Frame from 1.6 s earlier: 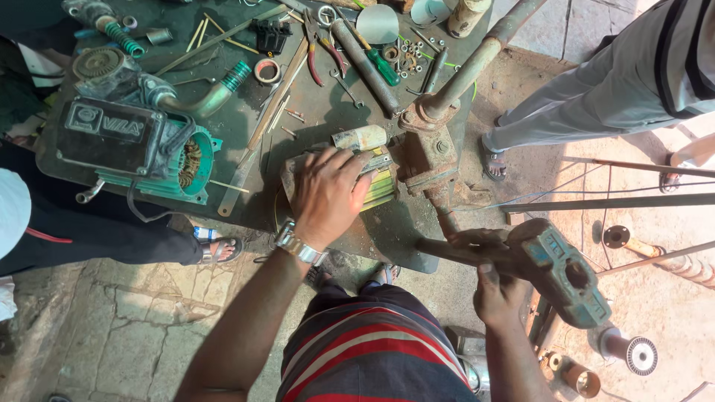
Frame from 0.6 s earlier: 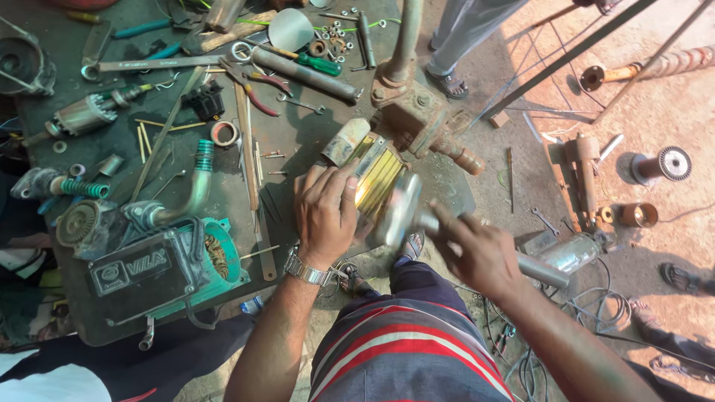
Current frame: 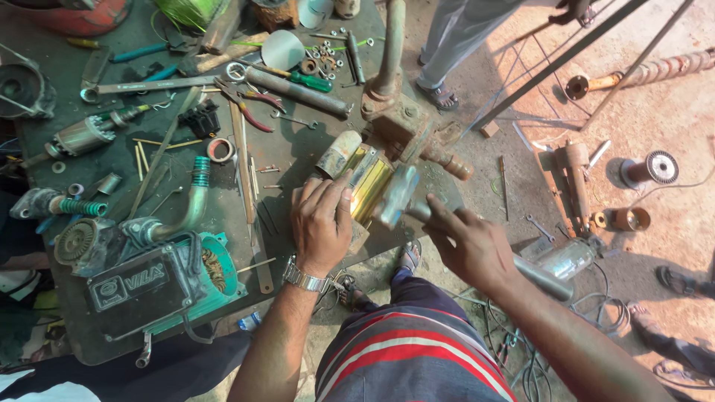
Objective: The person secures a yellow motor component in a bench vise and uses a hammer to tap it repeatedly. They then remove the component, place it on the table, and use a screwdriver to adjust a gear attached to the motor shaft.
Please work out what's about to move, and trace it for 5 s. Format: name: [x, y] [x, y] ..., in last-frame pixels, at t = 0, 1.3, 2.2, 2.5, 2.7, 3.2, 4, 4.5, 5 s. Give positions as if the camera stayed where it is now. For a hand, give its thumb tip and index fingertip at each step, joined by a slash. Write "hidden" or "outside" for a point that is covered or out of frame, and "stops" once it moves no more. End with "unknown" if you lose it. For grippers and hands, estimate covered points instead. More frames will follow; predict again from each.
steel-handled sledge hammer: [425, 211] [432, 200] [436, 202] [419, 271] [434, 195] [433, 201] [445, 175] [438, 185] [441, 187]
left hand: [348, 190]/[349, 173] [357, 196]/[353, 167] [359, 195]/[357, 166] [358, 199]/[356, 169] [361, 199]/[358, 167] [364, 203]/[364, 171] [367, 197]/[363, 171] [368, 206]/[365, 177] [370, 205]/[362, 180]
right hand: [431, 238]/[428, 199] [445, 229]/[433, 193] [455, 234]/[434, 193] [450, 278]/[420, 245] [456, 227]/[439, 189] [449, 225]/[438, 184] [454, 204]/[435, 164] [453, 216]/[431, 182] [455, 216]/[430, 178]

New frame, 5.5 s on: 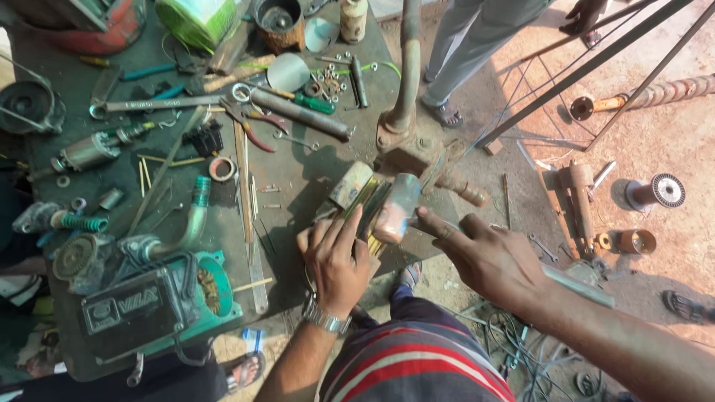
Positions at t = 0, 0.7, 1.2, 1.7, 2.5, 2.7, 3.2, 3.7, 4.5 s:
steel-handled sledge hammer: [425, 221] [378, 269] [375, 277] [392, 238] [383, 262] [412, 184] [407, 182] [529, 202] [559, 92]
yellow motor with rusty pump head and pipe: [380, 186] [391, 195] [388, 197] [389, 196] [387, 197] [391, 204] [390, 203] [390, 199] [385, 196]
left hand: [368, 235]/[360, 204] [366, 237]/[358, 216] [371, 243]/[361, 216] [364, 233]/[358, 219] [358, 246]/[355, 222] [360, 236]/[355, 221] [359, 233]/[355, 211] [359, 229]/[352, 213] [360, 230]/[350, 214]
right hand: [441, 244]/[418, 205] [416, 276]/[364, 259] [411, 280]/[372, 278] [420, 252]/[369, 249] [414, 278]/[360, 272] [425, 213]/[396, 181] [427, 205]/[394, 177] [517, 221]/[516, 188] [554, 98]/[547, 108]

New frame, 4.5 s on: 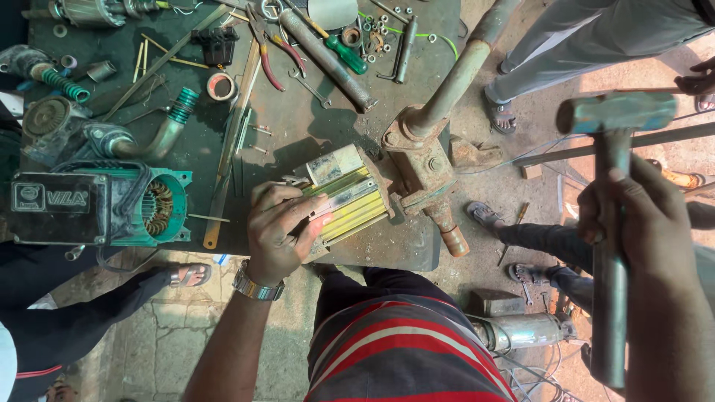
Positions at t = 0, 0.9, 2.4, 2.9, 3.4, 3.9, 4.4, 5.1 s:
steel-handled sledge hammer: [612, 168] [506, 207] [445, 158] [407, 129] [407, 129] [407, 129] [407, 129] [411, 124]
yellow motor with rusty pump head and pipe: [369, 192] [364, 199] [363, 201] [364, 201] [367, 202] [365, 201] [357, 173] [365, 204]
left hand: [329, 214]/[323, 196] [326, 210]/[319, 192] [326, 211]/[313, 194] [332, 211]/[315, 195] [335, 214]/[324, 196] [331, 209]/[323, 189] [321, 138]/[314, 123] [332, 205]/[328, 183]
right hand: [604, 170]/[592, 175] [503, 223]/[492, 199] [437, 157]/[439, 137] [478, 158]/[439, 108] [421, 150]/[437, 162] [442, 157]/[418, 131] [415, 29]/[402, 62] [438, 160]/[440, 141]

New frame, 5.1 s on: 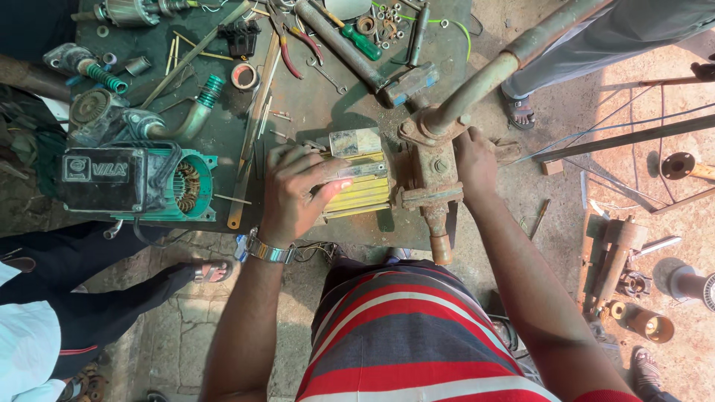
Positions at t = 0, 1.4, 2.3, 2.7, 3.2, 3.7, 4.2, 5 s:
steel-handled sledge hammer: [425, 108] [502, 251] [372, 278] [392, 249] [372, 287] [364, 294] [377, 282] [380, 258]
yellow motor with rusty pump head and pipe: [380, 181] [368, 147] [385, 176] [386, 175] [387, 179] stops
left hand: [348, 182]/[344, 161] [331, 117]/[325, 100] [346, 176]/[350, 159] [353, 189]/[350, 176] [353, 186]/[347, 174] [351, 188]/[350, 172] [353, 190]/[349, 172] [350, 197]/[347, 175]
right hand: [452, 146]/[454, 126] [480, 281]/[485, 274] [385, 308]/[392, 270] [395, 284]/[413, 249] [394, 320]/[394, 272] [384, 324]/[385, 277] [391, 320]/[393, 273] [391, 303]/[399, 251]

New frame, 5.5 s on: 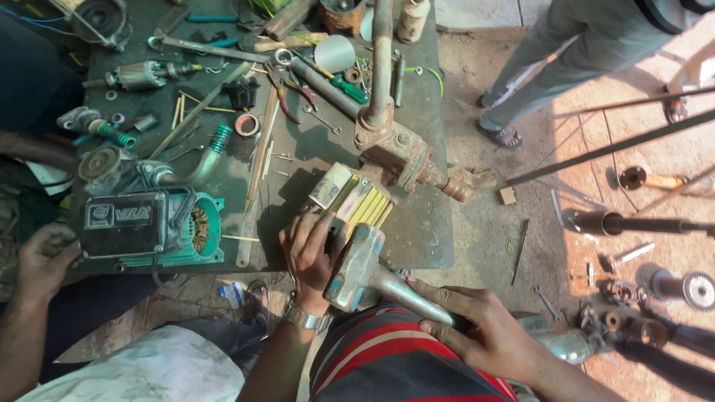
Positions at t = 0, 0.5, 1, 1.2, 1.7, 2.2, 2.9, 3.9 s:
steel-handled sledge hammer: [397, 290] [419, 210] [417, 229] [416, 262] [417, 232] [425, 191] [387, 220] [421, 247]
right hand: [428, 328]/[413, 286] [446, 249]/[433, 207] [451, 263]/[426, 228] [464, 276]/[426, 247] [457, 256]/[436, 240] [451, 227]/[433, 200] [433, 241]/[399, 217] [469, 266]/[438, 242]

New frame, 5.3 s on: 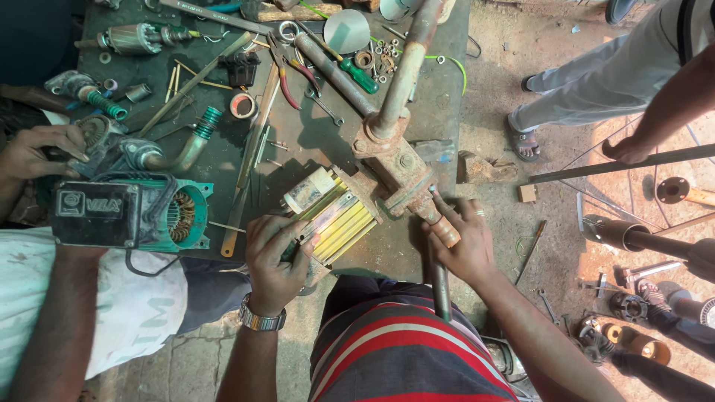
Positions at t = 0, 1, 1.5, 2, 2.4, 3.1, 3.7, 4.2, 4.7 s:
steel-handled sledge hammer: [436, 218] [408, 258] stops
yellow motor with rusty pump head and pipe: [352, 210] [344, 212] [348, 213] [368, 201] [385, 194] [346, 211] [356, 208] [366, 195] [354, 203]
left hand: [316, 236]/[306, 222] [311, 235]/[303, 217] [313, 236]/[307, 218] [337, 228]/[328, 209] [342, 231]/[335, 210] [315, 233]/[304, 216] [319, 230]/[311, 213] [331, 221]/[321, 203] [323, 221]/[312, 203]
right hand: [429, 229]/[436, 192] [389, 184]/[406, 99] [381, 179]/[393, 119] [405, 163]/[412, 105] [438, 108]/[441, 104] [366, 127]/[373, 133] [395, 114]/[396, 122] [411, 101]/[418, 110] [370, 123]/[374, 121]

